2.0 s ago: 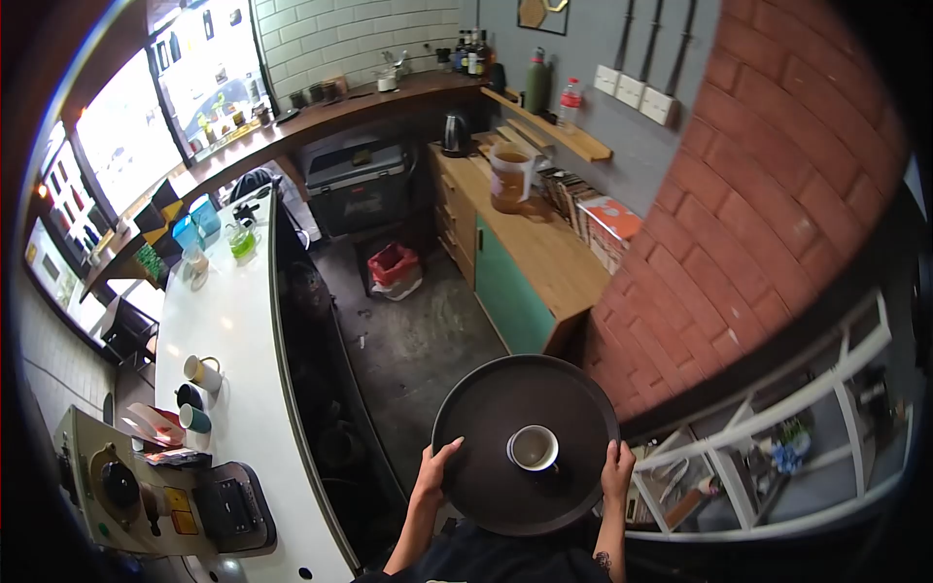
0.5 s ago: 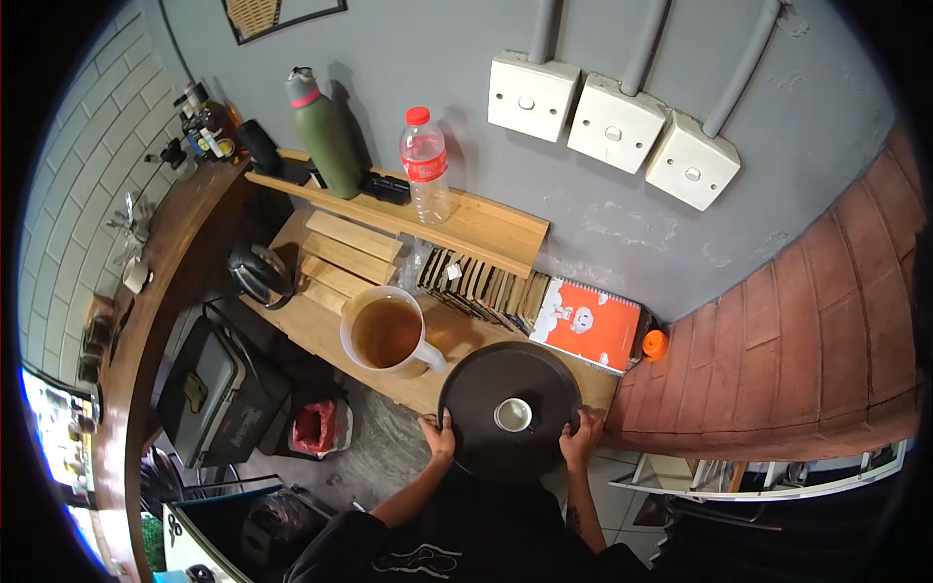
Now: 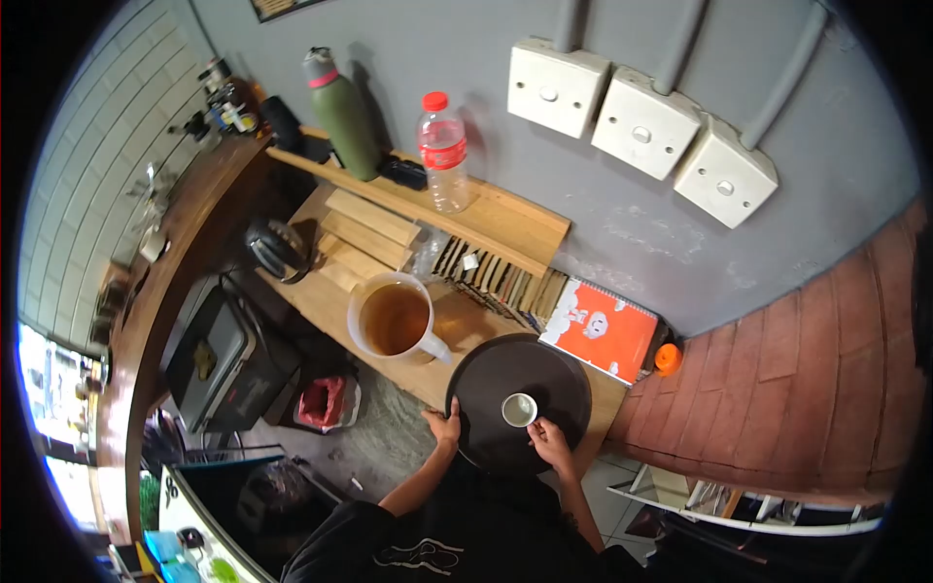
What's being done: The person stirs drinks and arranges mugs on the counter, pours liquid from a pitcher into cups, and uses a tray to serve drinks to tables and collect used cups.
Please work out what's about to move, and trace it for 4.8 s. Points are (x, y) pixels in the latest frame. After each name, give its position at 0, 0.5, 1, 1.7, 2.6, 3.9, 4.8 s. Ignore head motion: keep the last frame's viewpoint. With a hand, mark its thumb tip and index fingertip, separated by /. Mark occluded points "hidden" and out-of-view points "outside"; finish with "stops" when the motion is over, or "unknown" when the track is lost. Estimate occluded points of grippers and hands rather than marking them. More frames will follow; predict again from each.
white mug with gold handle: (519, 410) (513, 407) (348, 529) outside outside outside outside
left hand: (456, 398)/(435, 408) (448, 442)/(440, 438) (363, 550)/(330, 528) outside outside outside outside
right hand: (528, 426)/(531, 429) (523, 424)/(531, 429) (370, 525)/(377, 517) outside outside outside outside

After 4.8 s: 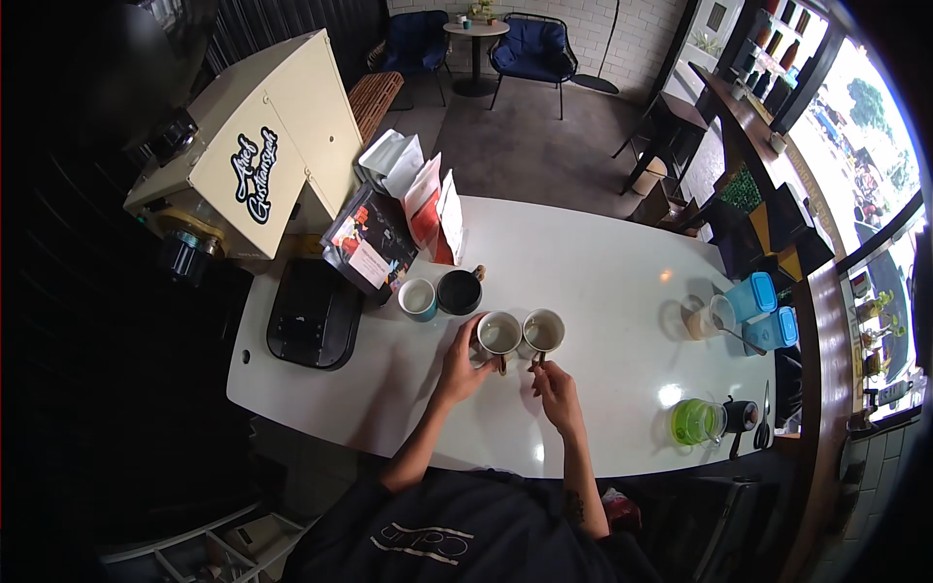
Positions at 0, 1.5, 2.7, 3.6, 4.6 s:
white mug with gold handle: (542, 332) (561, 324) (547, 311) stops
white mug with gold handle: (497, 335) (517, 305) stops
black mug with wooden handle: (459, 291) (457, 292) (454, 308) (513, 394) (642, 378)
left hand: (502, 359)/(485, 316) (463, 318)/(446, 269) (465, 331)/(444, 290) (516, 420)/(512, 372) (644, 400)/(643, 359)
right hand: (538, 368)/(532, 373) (526, 358)/(582, 306) (515, 328)/(558, 283) (532, 426)/(558, 365) (716, 463)/(722, 456)

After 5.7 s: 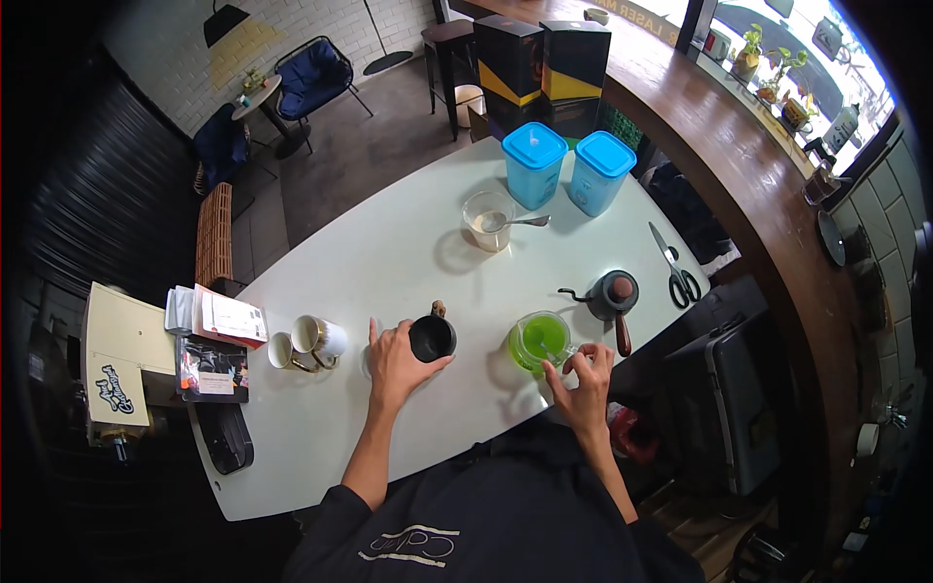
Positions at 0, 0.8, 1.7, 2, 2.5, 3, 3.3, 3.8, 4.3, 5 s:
metal spoon: (545, 348) (537, 326) (537, 334) (549, 342) (540, 351) (543, 327) (551, 347) (547, 346) (545, 324) (545, 331)
left hand: (449, 358)/(413, 327) (461, 362)/(431, 317) (545, 373)/(521, 309) (546, 364)/(523, 309) (545, 365)/(527, 315) stops
right hand: (549, 366)/(572, 370) (556, 331)/(558, 322) (556, 341)/(555, 332) (565, 344)/(566, 337) (553, 351)/(550, 344) (557, 335)/(555, 326) (565, 348)/(563, 339) (555, 348)/(553, 341) (559, 334)/(558, 325) (562, 334)/(563, 330)

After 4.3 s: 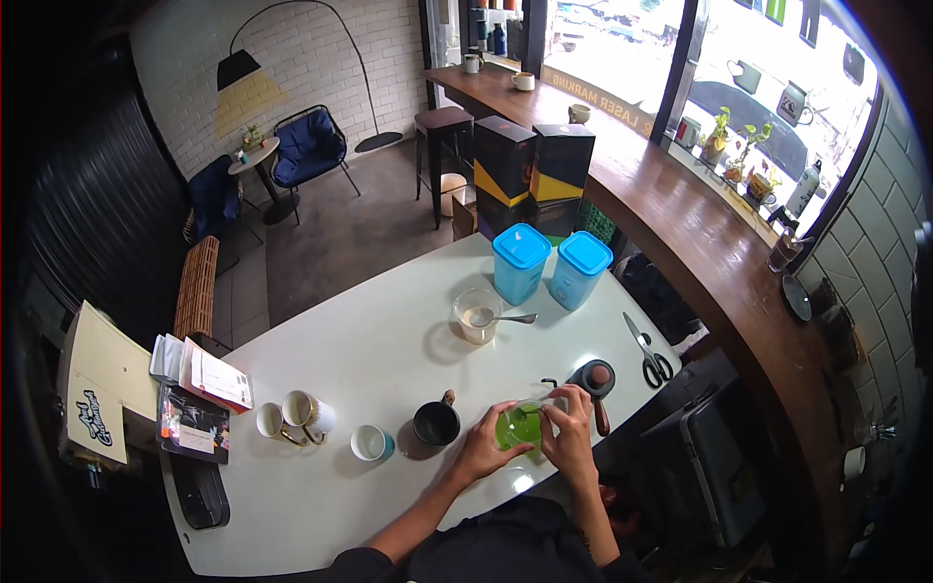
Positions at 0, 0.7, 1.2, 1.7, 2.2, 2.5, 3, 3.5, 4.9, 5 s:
black mug with wooden handle: (436, 424) (436, 424) (436, 424) (436, 424) (442, 425) (442, 421) (441, 422) (435, 423) outside outside
black kettle lid with wooden knob: (598, 376) (598, 376) (598, 376) (599, 376) (622, 358) (663, 360) (602, 375) (597, 373) stops
right hand: (544, 418)/(544, 411) (547, 418)/(548, 414) (561, 423)/(573, 424) (599, 390)/(616, 368) (623, 365)/(639, 352) (661, 362)/(676, 351) (603, 380)/(617, 366) (598, 382)/(614, 364) unknown

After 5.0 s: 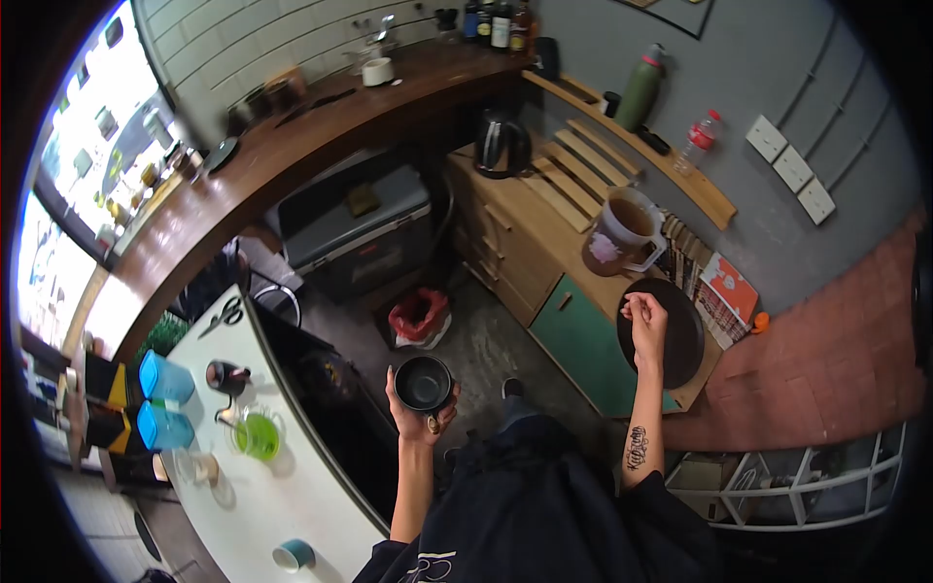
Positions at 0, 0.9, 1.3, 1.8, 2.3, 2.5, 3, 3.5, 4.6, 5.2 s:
black mug with wooden handle: (423, 385) (564, 242) (584, 196) (591, 190) (600, 197) (601, 200) (584, 214) (432, 350) (348, 579) (340, 574)
teal cup with white interior: (293, 555) (293, 555) (293, 555) (293, 555) (293, 555) (293, 555) (293, 555) (293, 555) (290, 553) (289, 511)
left hand: (384, 371)/(439, 369) (542, 228)/(566, 231) (564, 175)/(586, 184) (568, 172)/(598, 185) (576, 177)/(608, 193) (577, 182)/(607, 197) (560, 204)/(574, 214) (408, 350)/(420, 350) outside/(357, 582) (310, 567)/(298, 579)
right hand: (632, 295)/(625, 297) (659, 234)/(646, 247) (657, 241)/(647, 258) (658, 241)/(647, 255) (657, 239)/(650, 256) (656, 240)/(650, 252) (600, 193)/(588, 189) (427, 330)/(417, 327) (306, 564)/(271, 548) (305, 525)/(270, 509)

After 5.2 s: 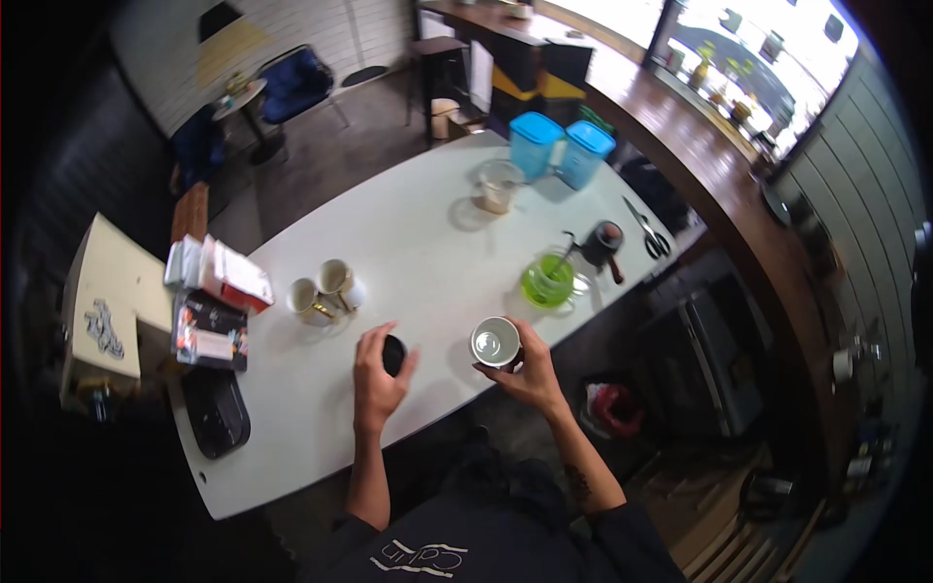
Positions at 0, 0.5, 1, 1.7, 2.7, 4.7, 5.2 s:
teal cup with white interior: (496, 344) (679, 484) (728, 567) (712, 570) (728, 563) stops
left hand: (419, 353)/(396, 327) (666, 502)/(701, 475) (721, 579)/(746, 568) (706, 575)/(722, 575) (722, 573)/(738, 566) stops
right hand: (480, 365)/(498, 322) (664, 504)/(702, 486) outside outside outside outside outside

